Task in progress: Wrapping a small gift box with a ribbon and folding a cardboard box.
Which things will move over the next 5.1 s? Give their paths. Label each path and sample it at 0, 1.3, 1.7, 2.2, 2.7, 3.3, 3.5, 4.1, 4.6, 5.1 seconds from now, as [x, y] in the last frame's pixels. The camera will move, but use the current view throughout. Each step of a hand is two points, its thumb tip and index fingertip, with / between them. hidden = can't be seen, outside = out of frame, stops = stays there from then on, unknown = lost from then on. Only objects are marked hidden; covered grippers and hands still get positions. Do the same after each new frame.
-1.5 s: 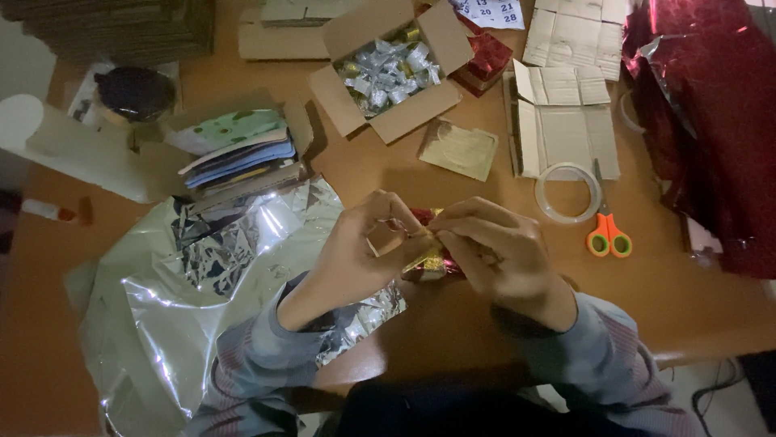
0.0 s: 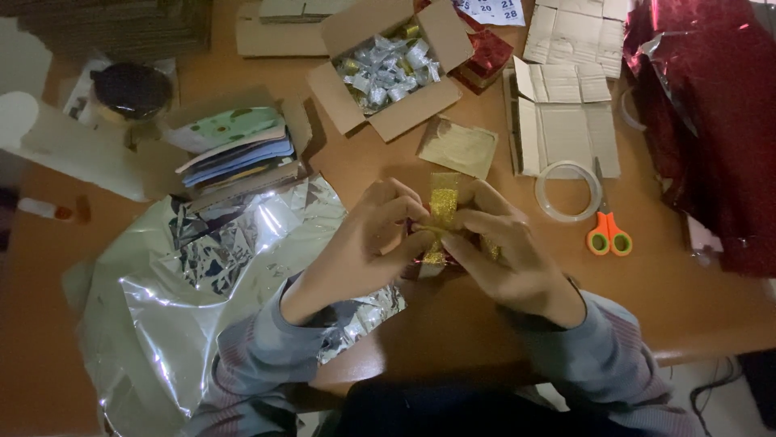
gold ribbon: [441, 221] [425, 225] [434, 221] [435, 223] [432, 221] [429, 215] [427, 212] [432, 214] stops
left hand: [435, 239]/[430, 234] [429, 235]/[428, 238] [437, 232]/[422, 245] [435, 242]/[421, 248] [433, 238]/[418, 253] [431, 230]/[421, 245] [428, 224]/[424, 238] [417, 240]/[419, 219] [421, 232]/[421, 217] [405, 238]/[401, 236]
right hand: [440, 234]/[452, 246] [448, 226]/[444, 218] [443, 230]/[443, 221] [457, 232]/[456, 232] [449, 231]/[445, 223] [434, 255]/[428, 233] [440, 243]/[430, 235] [452, 212]/[442, 213] [453, 207]/[447, 211] [457, 218]/[453, 226]

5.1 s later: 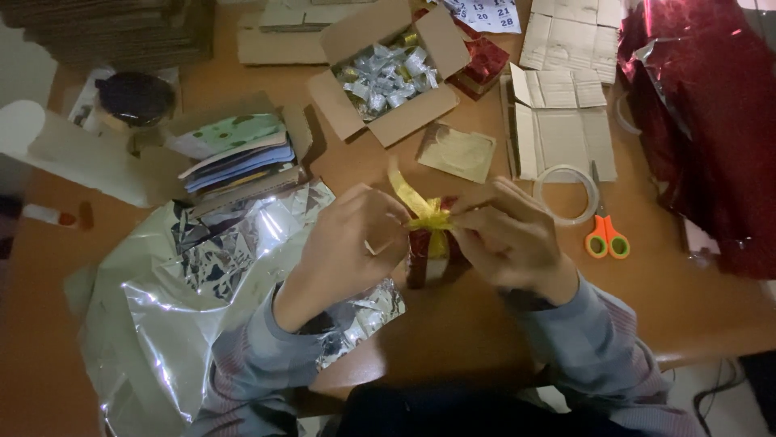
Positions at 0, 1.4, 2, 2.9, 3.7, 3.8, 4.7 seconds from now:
red foil-wrapped gift box: [436, 245] [438, 245] [437, 245] [443, 217] [449, 205] [450, 204] [446, 208]
gold ribbon: [433, 220] [438, 228] [440, 225] [449, 198] [453, 191] [453, 190] [448, 194]
left hand: [404, 239]/[400, 237] [408, 228]/[400, 231] [399, 227]/[390, 233] [412, 210]/[403, 217] [415, 194]/[409, 203] stops
right hand: [454, 218]/[450, 226] [470, 226]/[469, 240] [485, 217]/[476, 234] [491, 191]/[485, 193] [493, 190]/[488, 192] [495, 186]/[490, 192] [488, 194]/[487, 192]

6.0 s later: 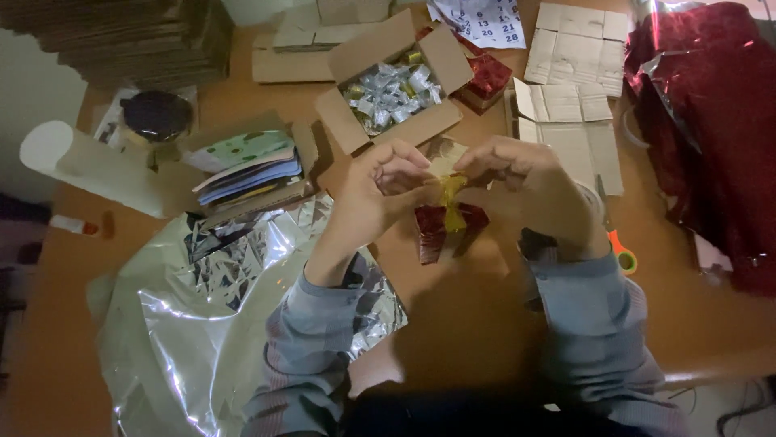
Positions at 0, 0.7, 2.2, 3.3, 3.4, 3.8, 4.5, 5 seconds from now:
gold ribbon: [451, 194] [450, 193] [445, 182] [442, 197] [443, 198] [446, 204] [441, 198] [446, 220]
left hand: [447, 191]/[430, 165] [437, 191]/[425, 177] [439, 173]/[429, 167] [428, 173]/[430, 178] [428, 180]/[428, 183] [428, 175]/[434, 192] [429, 176]/[427, 175] [438, 189]/[443, 183]
right hand: [457, 191]/[456, 164] [454, 201]/[461, 186] [449, 180]/[452, 172] [455, 189]/[454, 186] [456, 190]/[454, 190] [460, 196]/[457, 194] [454, 185]/[452, 183] [448, 207]/[444, 206]

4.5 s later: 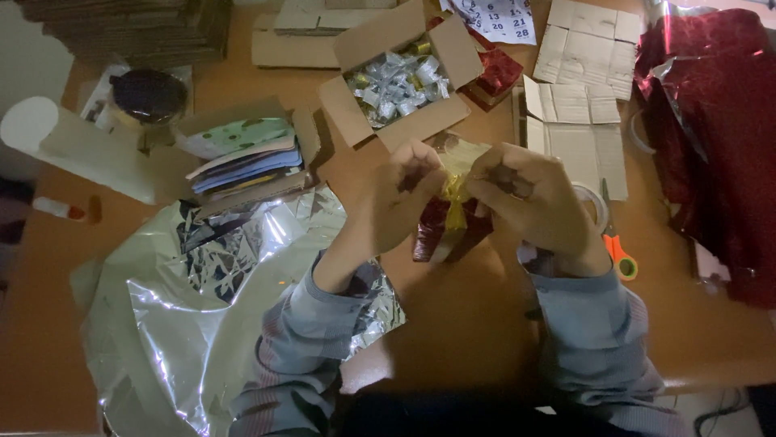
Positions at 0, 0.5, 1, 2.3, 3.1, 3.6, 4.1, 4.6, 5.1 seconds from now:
red foil-wrapped gift box: [451, 223] [456, 236] [451, 229] [454, 235] [453, 231] [453, 234] [459, 236] stops
gold ribbon: [453, 197] [457, 220] [452, 205] [456, 218] [459, 209] [460, 216] [461, 213] [463, 198] [465, 197]
left hand: [441, 174]/[439, 172] [451, 187]/[455, 181] [437, 179]/[434, 179] [464, 199]/[436, 181] [448, 202]/[445, 190] [454, 199]/[454, 180] [464, 227]/[457, 195] [461, 208]/[455, 199] [458, 219]/[450, 205]
right hand: [468, 184]/[465, 182] [460, 206]/[456, 205] [464, 196]/[458, 195] [457, 205]/[453, 197] [454, 190]/[461, 188] [456, 192]/[456, 186] [458, 192]/[458, 184] [469, 208]/[466, 182] [465, 205]/[472, 202]

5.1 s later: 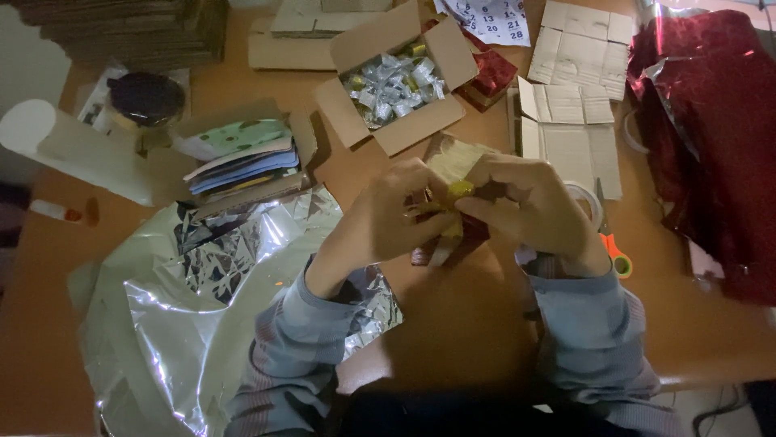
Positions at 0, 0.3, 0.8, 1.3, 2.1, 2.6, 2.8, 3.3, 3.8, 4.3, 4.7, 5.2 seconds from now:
red foil-wrapped gift box: [453, 239] [455, 237] [459, 234] [450, 233] [448, 227] [449, 231] [450, 231] [454, 208] [459, 202] stops
left hand: [452, 219]/[444, 205] [450, 225]/[439, 210] [460, 227]/[450, 207] [455, 219]/[445, 202] [420, 205]/[421, 197] [417, 205]/[420, 196] [440, 237]/[434, 189] [459, 258]/[441, 174] [461, 242]/[446, 189] [465, 242]/[453, 159] [467, 233]/[455, 150] [454, 239]/[443, 178]
right hand: [459, 205]/[466, 202] [457, 206]/[464, 203] [464, 207]/[471, 210] [461, 203]/[467, 205] [463, 200]/[459, 202] [467, 202]/[478, 214] [472, 216]/[471, 213] [480, 236]/[472, 163] [504, 230]/[491, 171] [471, 240]/[474, 177] [480, 241]/[486, 179] [424, 268]/[452, 196]

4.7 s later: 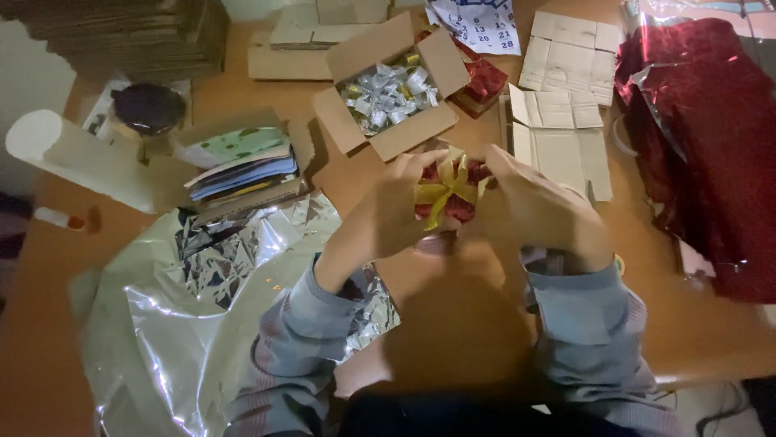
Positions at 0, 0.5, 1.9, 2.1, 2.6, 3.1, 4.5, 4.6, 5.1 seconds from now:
red foil-wrapped gift box: [446, 198] [449, 200] [668, 277] [672, 274] [674, 271] [663, 231] [679, 207] [679, 205] [673, 213]
gold ribbon: [449, 188] [450, 189] [689, 205] [690, 205] [687, 202] [662, 164] [668, 146] [668, 145] [659, 146]
left hand: [458, 232]/[445, 152] [447, 240]/[435, 180] [657, 311]/[649, 254] [660, 310]/[653, 256] [666, 307]/[647, 254] [683, 267]/[660, 211] [663, 254]/[654, 219] [668, 252]/[655, 216] [686, 261]/[665, 216]
right hand: [471, 240]/[477, 180] [418, 267]/[444, 197] [696, 281]/[713, 252] [700, 280]/[722, 249] [690, 278]/[720, 244] [672, 236]/[695, 198] [671, 242]/[695, 218] [671, 239]/[695, 218] [685, 247]/[703, 234]

